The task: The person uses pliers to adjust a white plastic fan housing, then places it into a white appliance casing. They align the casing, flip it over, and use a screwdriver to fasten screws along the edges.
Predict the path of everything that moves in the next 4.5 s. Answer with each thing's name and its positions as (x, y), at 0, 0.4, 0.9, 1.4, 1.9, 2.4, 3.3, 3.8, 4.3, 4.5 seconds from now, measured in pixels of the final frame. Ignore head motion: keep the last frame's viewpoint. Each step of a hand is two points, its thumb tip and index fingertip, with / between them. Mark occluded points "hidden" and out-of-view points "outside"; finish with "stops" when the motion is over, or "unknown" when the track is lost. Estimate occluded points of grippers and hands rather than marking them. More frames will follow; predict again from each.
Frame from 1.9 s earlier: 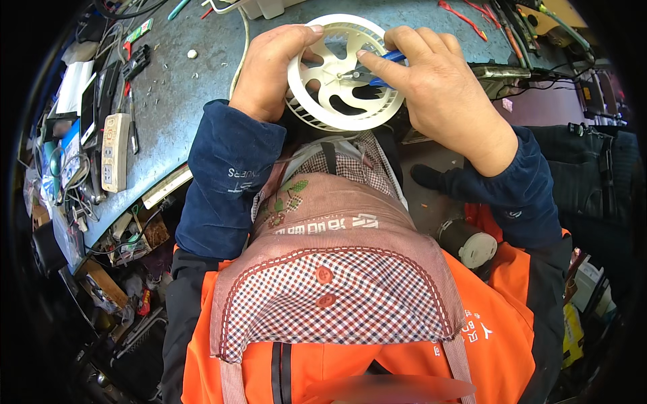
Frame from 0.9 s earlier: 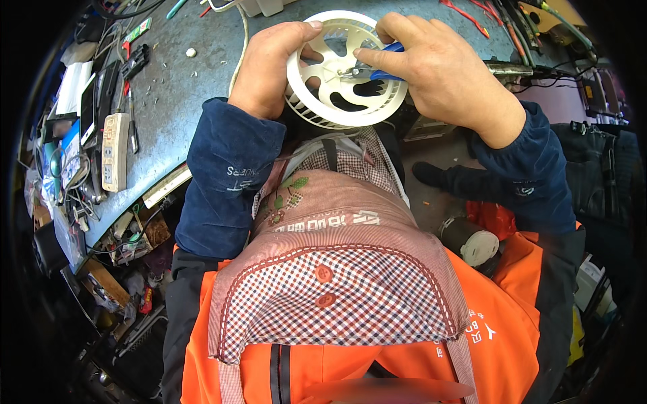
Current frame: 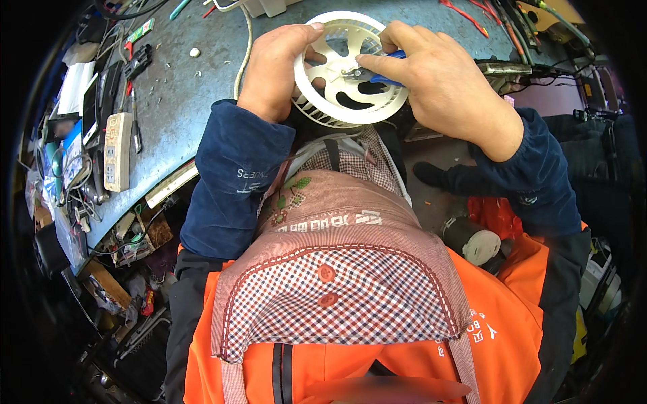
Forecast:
blue-handled cutting pliers: (377, 72) (381, 76) (380, 89) (384, 80) (380, 79) (377, 78) (380, 84) (379, 77) stops
right hand: (409, 75)/(366, 58) (413, 83)/(372, 62) (421, 105)/(376, 76) (421, 106)/(373, 73) (413, 99)/(369, 70) (411, 99)/(366, 68) (405, 104)/(368, 75) (411, 95)/(371, 66) (409, 93)/(371, 65) (405, 94)/(372, 66)

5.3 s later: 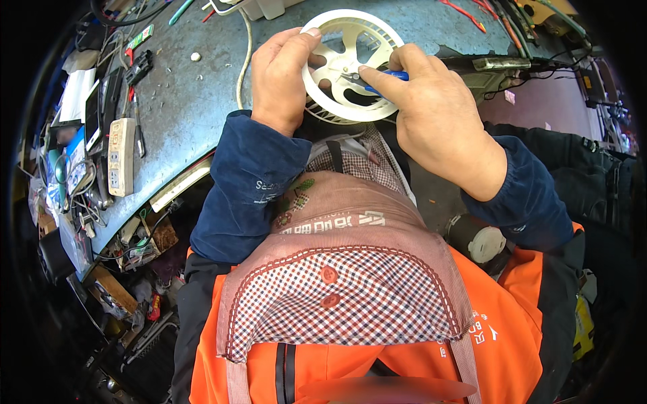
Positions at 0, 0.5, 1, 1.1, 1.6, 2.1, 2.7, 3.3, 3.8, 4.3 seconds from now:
left hand: (314, 32)/(322, 34) (313, 31)/(322, 35) (315, 32)/(321, 33) (315, 32)/(320, 33) (309, 32)/(317, 32) (313, 42)/(318, 34) (325, 61)/(291, 33) (316, 42)/(313, 31) stops
right hand: (411, 99)/(371, 70) (418, 98)/(377, 66) (412, 97)/(374, 68) (413, 99)/(374, 67) (397, 102)/(373, 67) (404, 105)/(375, 72) (395, 107)/(371, 66) (400, 103)/(365, 70) (395, 101)/(363, 69) (395, 105)/(365, 73)

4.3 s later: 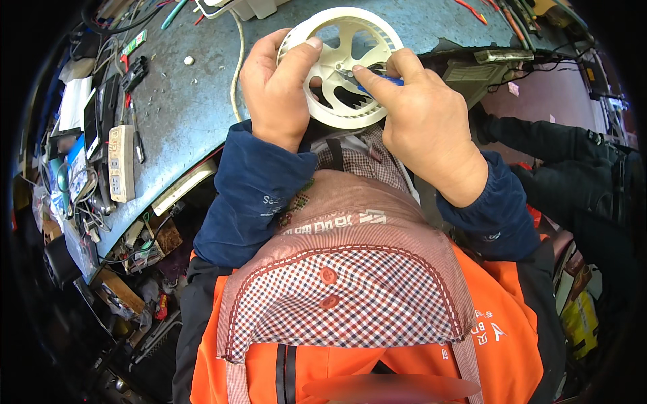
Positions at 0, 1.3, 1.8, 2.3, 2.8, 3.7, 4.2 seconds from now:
white plastic fan wheel: (341, 67) (344, 59) stops
left hand: (308, 38)/(307, 28) (324, 65)/(284, 42) (323, 63)/(290, 45) (324, 60)/(291, 43) (326, 59)/(294, 42) (323, 59)/(292, 44) (321, 60)/(291, 45)
right hand: (395, 103)/(362, 70) (384, 111)/(371, 66) (398, 98)/(398, 90) (392, 97)/(393, 89) (390, 88)/(391, 81) (393, 88)/(385, 59) (392, 84)/(382, 53)

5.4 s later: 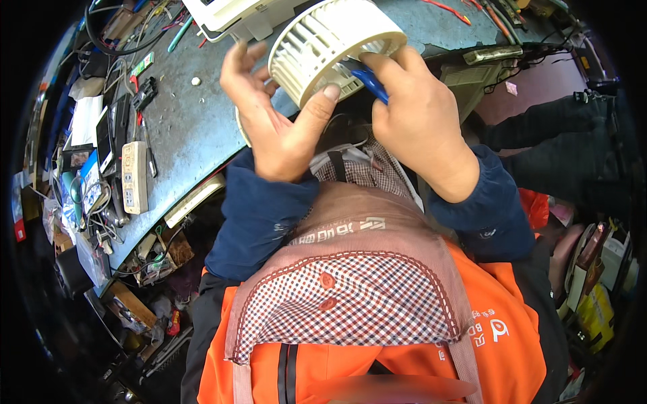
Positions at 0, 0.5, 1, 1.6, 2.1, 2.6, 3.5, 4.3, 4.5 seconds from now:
white plastic fan wheel: (334, 53) (310, 59) (304, 56) (306, 56) (305, 59) (305, 62) (281, 82) (290, 79) (290, 79)
blue-handled cutting pliers: (367, 77) (346, 80) (341, 75) (337, 74) (338, 76) (347, 83) (326, 95) stops
left hand: (336, 86)/(262, 46) (329, 86)/(283, 70) (314, 89)/(285, 70) (326, 95)/(284, 73) (327, 95)/(283, 75) (315, 104)/(274, 74) (288, 120)/(232, 83) (315, 121)/(236, 80) (314, 121)/(236, 80)
right hand: (386, 92)/(372, 61) (368, 100)/(356, 63) (364, 96)/(354, 55) (364, 95)/(347, 63) (360, 95)/(337, 68) (365, 99)/(343, 62) (353, 110)/(327, 71) (351, 109)/(335, 75) (348, 110)/(332, 80)

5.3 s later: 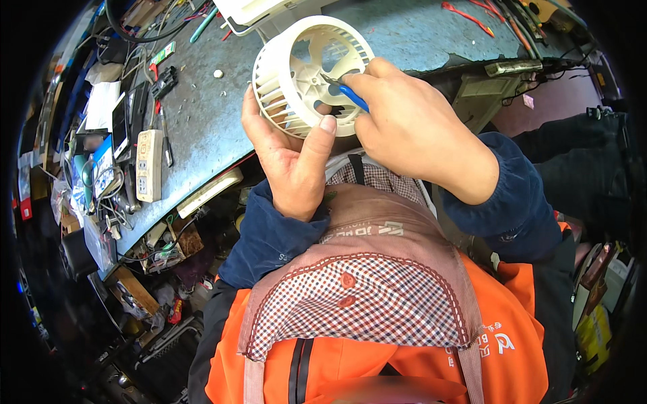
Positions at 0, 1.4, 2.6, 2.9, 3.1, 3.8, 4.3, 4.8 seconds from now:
white plastic fan wheel: (311, 78) (312, 73) (317, 68) (319, 68) (321, 69) (331, 78) (323, 76) (329, 75)
blue-handled cutting pliers: (349, 91) (358, 83) (359, 95) (357, 95) (364, 97) (371, 98) (375, 105) (383, 66)
left hand: (332, 121)/(259, 78) (340, 123)/(257, 75) (354, 121)/(264, 74) (351, 120)/(262, 75) (345, 119)/(260, 75) (345, 140)/(274, 80) (332, 131)/(276, 76) (307, 91)/(270, 47)
right hand: (369, 110)/(355, 85) (366, 87)/(358, 87) (362, 83)/(354, 102) (360, 96)/(353, 109) (367, 104)/(357, 109) (387, 99)/(363, 102) (395, 115)/(364, 110) (411, 83)/(368, 49)

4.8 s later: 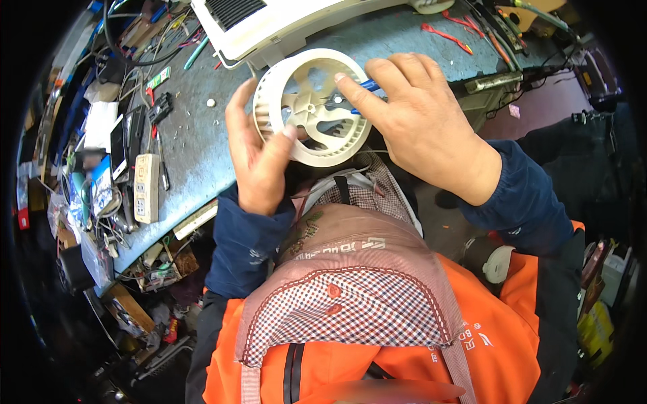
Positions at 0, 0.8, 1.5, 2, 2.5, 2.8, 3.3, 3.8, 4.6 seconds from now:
white plastic fan wheel: (311, 107) (338, 120) (336, 121) (339, 123) (338, 122) (337, 123) (322, 114) (313, 70) (408, 75)
blue-handled cutting pliers: (360, 98) (360, 102) (351, 118) (361, 105) (353, 111) (366, 86) (422, 46) (422, 46) hidden
left hand: (292, 124)/(258, 81) (292, 93)/(312, 76) (288, 90)/(311, 79) (295, 93)/(315, 81) (296, 93)/(316, 82) (296, 95)/(315, 82) (266, 92)/(301, 87) (283, 74)/(270, 46) (270, 34)/outside
right hand: (387, 111)/(346, 82) (375, 111)/(335, 102) (375, 110)/(336, 105) (385, 103)/(341, 98) (368, 109)/(341, 105) (385, 85)/(351, 67) (374, 101)/(373, 57) (359, 60)/(343, 45) (448, 52)/(425, 41)

